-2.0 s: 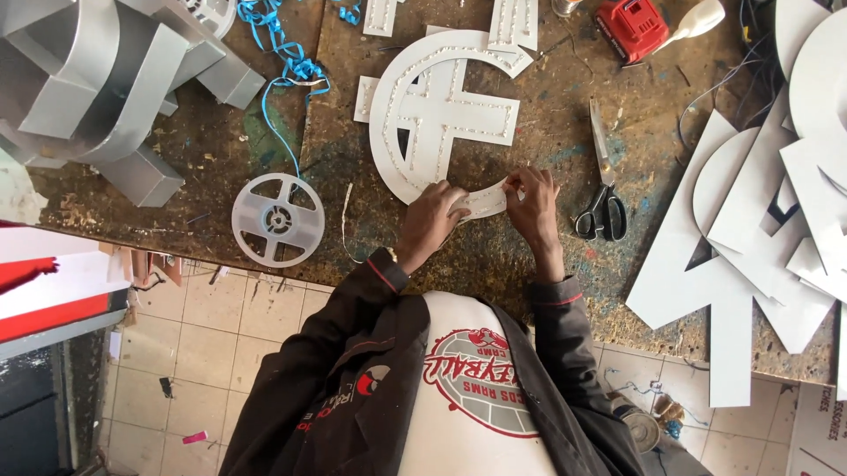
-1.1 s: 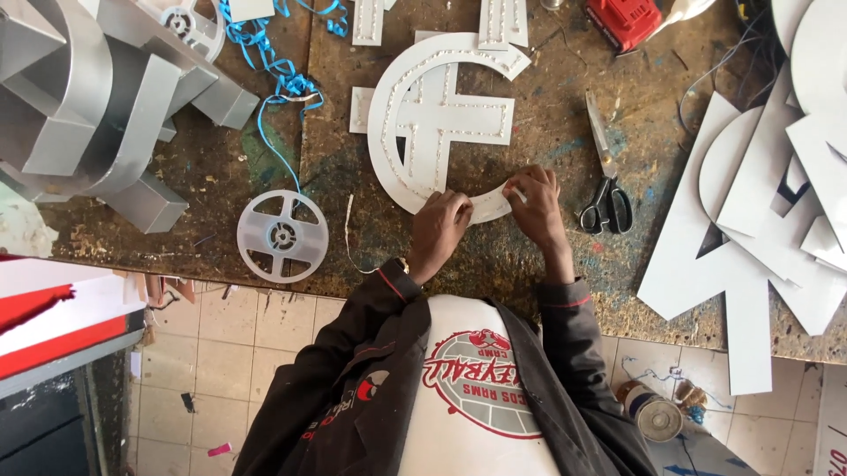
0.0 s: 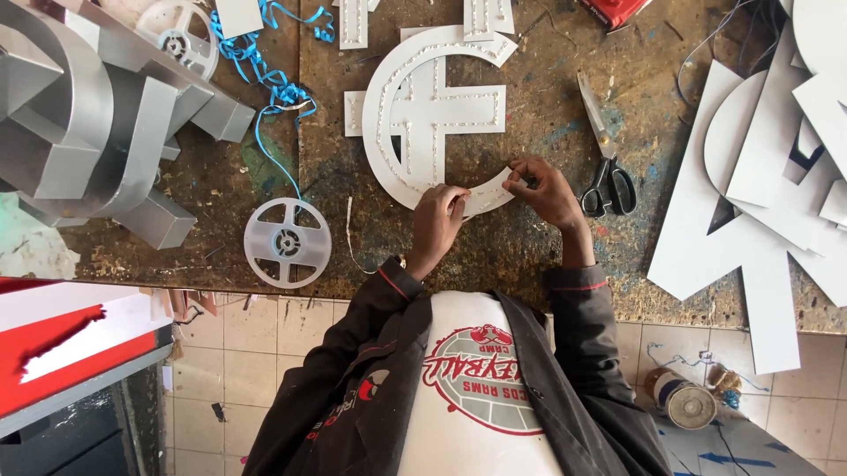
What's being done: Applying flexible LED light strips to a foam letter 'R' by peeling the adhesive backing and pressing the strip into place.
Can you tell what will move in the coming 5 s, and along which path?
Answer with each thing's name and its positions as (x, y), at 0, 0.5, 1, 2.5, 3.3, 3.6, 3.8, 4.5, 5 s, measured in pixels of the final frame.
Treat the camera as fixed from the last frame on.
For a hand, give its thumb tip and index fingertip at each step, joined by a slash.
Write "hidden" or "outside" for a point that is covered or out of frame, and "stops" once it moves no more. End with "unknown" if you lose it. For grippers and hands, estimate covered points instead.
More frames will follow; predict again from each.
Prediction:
white flexible LED strip: (486, 196) (480, 199) (487, 195) (493, 184) (498, 180) (507, 174) stops
left hand: (464, 193)/(466, 193) (451, 200)/(453, 194) (462, 213)/(471, 193) (472, 217)/(486, 189) (493, 197)/(492, 189) (506, 179)/(503, 178) (505, 177)/(504, 175) stops
right hand: (504, 186)/(511, 184) (504, 188)/(514, 188) (506, 182)/(516, 181) (503, 178)/(512, 176) (507, 172)/(512, 175) (510, 168)/(513, 172) (510, 169)/(513, 173) (530, 162)/(536, 154) (513, 176)/(515, 170)

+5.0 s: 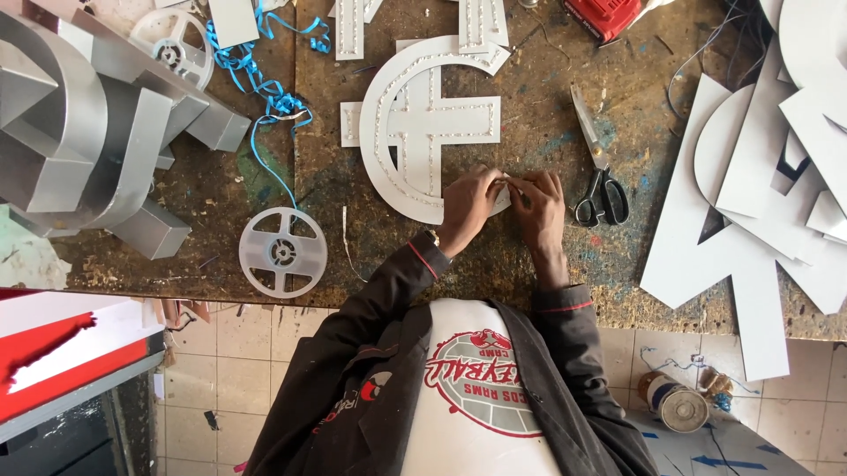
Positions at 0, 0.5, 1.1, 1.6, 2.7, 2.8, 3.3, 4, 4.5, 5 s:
white flexible LED strip: (504, 181) (510, 182) (514, 183) (514, 186) (512, 183) (513, 187) (482, 209) (450, 213) (447, 208) (453, 222)
left hand: (502, 184)/(501, 180) (509, 177)/(507, 172) (513, 177)/(510, 175) (507, 182)/(507, 188) (513, 182)/(506, 175) (512, 178)/(510, 174) (467, 230)/(462, 228) (399, 223)/(403, 225) (396, 210)/(402, 220) (401, 224)/(397, 223)
right hand: (508, 186)/(509, 179) (512, 185)/(514, 177) (516, 190)/(522, 190) (513, 196)/(520, 194) (510, 193)/(520, 194) (514, 190)/(519, 190) (507, 217)/(504, 205) (494, 220)/(511, 196) (494, 220)/(509, 195) (510, 200)/(508, 192)

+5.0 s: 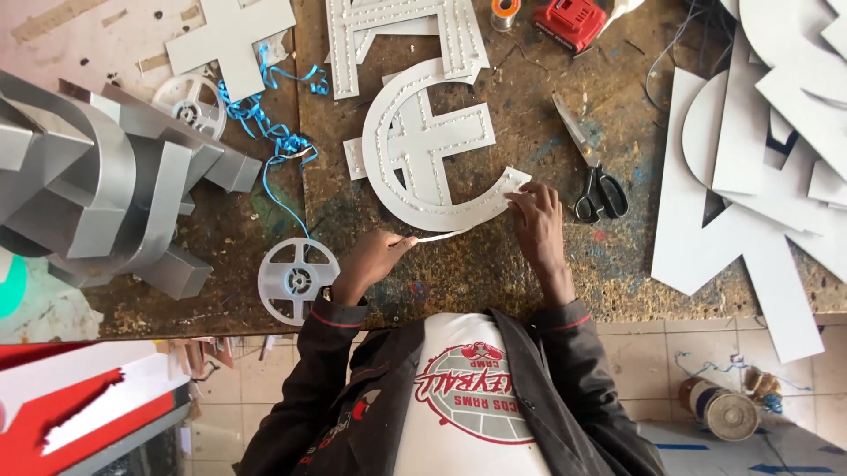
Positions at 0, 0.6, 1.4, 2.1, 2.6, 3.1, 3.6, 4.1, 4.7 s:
white foam letter C: (373, 143) (370, 149) (372, 143) (371, 140) (374, 141) (374, 141) (374, 143) (379, 152) (418, 225)
white flexible LED strip: (457, 231) (446, 218) (452, 229) (447, 226) (443, 221) (433, 222) (423, 220) (428, 227) (472, 225)
left hand: (407, 239)/(404, 239) (400, 222)/(389, 246) (411, 242)/(403, 266) (405, 239)/(392, 260) (398, 218)/(390, 224) (399, 220)/(397, 220) (398, 213)/(400, 213) (406, 227)/(408, 227) (455, 246)/(454, 241)
right hand: (508, 204)/(506, 197) (497, 210)/(498, 204) (493, 207)/(500, 203) (461, 239)/(484, 204) (454, 240)/(476, 203) (438, 255)/(457, 212) (436, 245)/(443, 209) (445, 240)/(442, 209) (503, 222)/(482, 209)

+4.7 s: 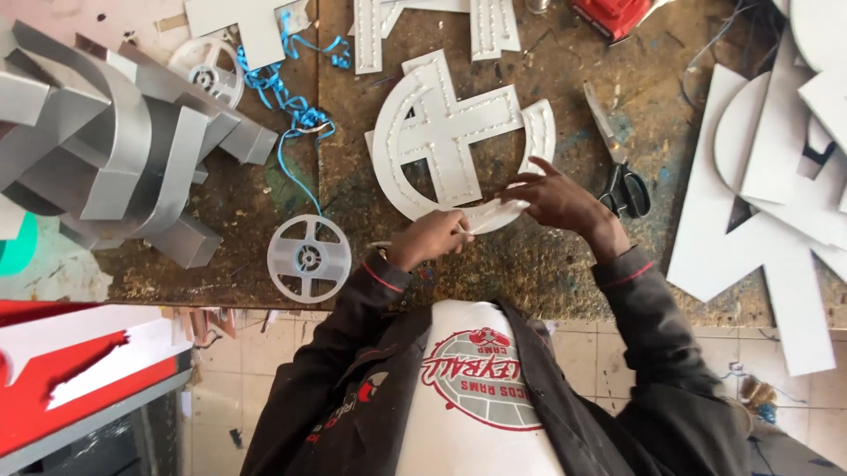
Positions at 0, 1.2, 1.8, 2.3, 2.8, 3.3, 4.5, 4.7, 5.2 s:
white foam letter C: (434, 212) (444, 210) (450, 216) stops
white flexible LED strip: (490, 216) (496, 219) (477, 225) (462, 224) (459, 228) (467, 231) (455, 225) (457, 233) (452, 226)
left hand: (470, 236)/(469, 230) (478, 227)/(477, 231) (455, 225)/(442, 238) (425, 216)/(422, 226) (423, 228)/(418, 238) (434, 233)/(436, 232) (416, 218)/(413, 220) (422, 229)/(424, 227) (415, 217)/(416, 216)
right hand: (520, 215)/(501, 200) (490, 233)/(513, 191) (476, 248)/(501, 206) (477, 252)/(501, 210) (471, 252)/(495, 213) (512, 228)/(504, 214) (498, 226)/(497, 218) (495, 229)/(492, 225) (484, 228)/(490, 221)

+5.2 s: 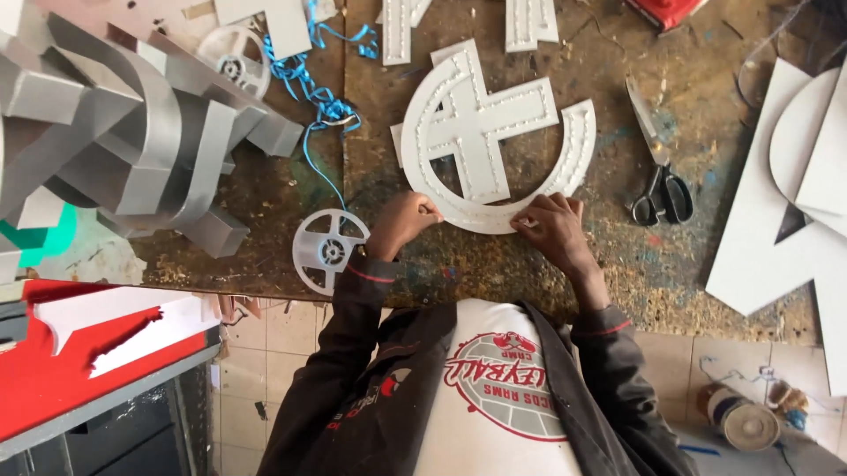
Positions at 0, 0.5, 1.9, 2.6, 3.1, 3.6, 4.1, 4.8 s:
white foam letter C: (471, 217) (468, 217) (476, 217) (535, 221) stops
white flexible LED strip: (476, 226) (476, 228) (480, 227) (538, 225) (534, 229) (534, 229) (531, 233) (519, 230)
left hand: (440, 217)/(440, 215) (440, 223)/(439, 222) (448, 225)/(446, 222) (508, 237)/(501, 236) (502, 238)/(497, 243) (502, 239)/(496, 238) (505, 242)/(502, 241) (486, 235)/(481, 233)
right hand: (510, 230)/(517, 222) (505, 227)/(516, 226) (506, 240)/(506, 205) (557, 220)/(594, 187) (573, 208)/(583, 189) (563, 207)/(583, 187) (550, 211)/(586, 185) (539, 218)/(579, 195)

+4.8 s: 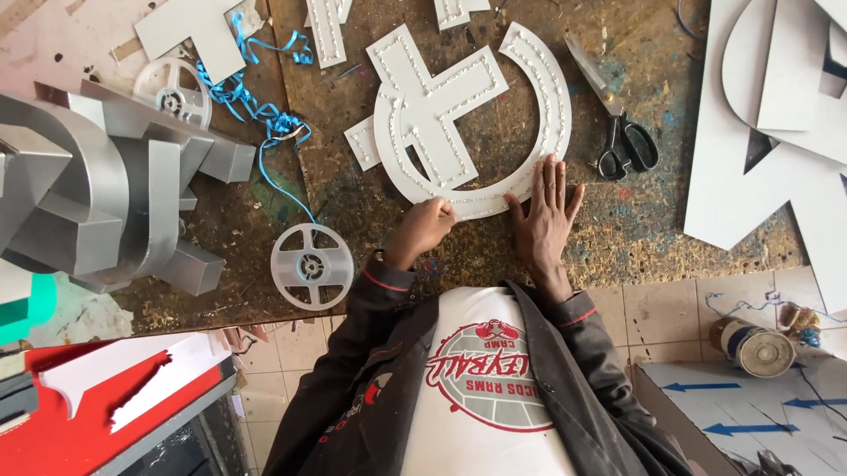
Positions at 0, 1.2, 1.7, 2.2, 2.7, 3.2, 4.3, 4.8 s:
white flexible LED strip: (487, 209) (487, 213) (477, 208) (470, 208) (465, 206) (463, 206) (457, 208) (456, 208)
left hand: (456, 220)/(452, 218) (456, 232)/(455, 230) (440, 216)/(430, 219) (434, 212)/(431, 215) (437, 207)/(433, 206) (436, 205)/(434, 204) (418, 209)/(419, 194) (419, 201)/(415, 202)
right hand: (503, 193)/(540, 161) (515, 191)/(535, 160) (501, 191)/(535, 159) (487, 195)/(536, 160) (473, 197)/(536, 159) (469, 200)/(536, 159) stops

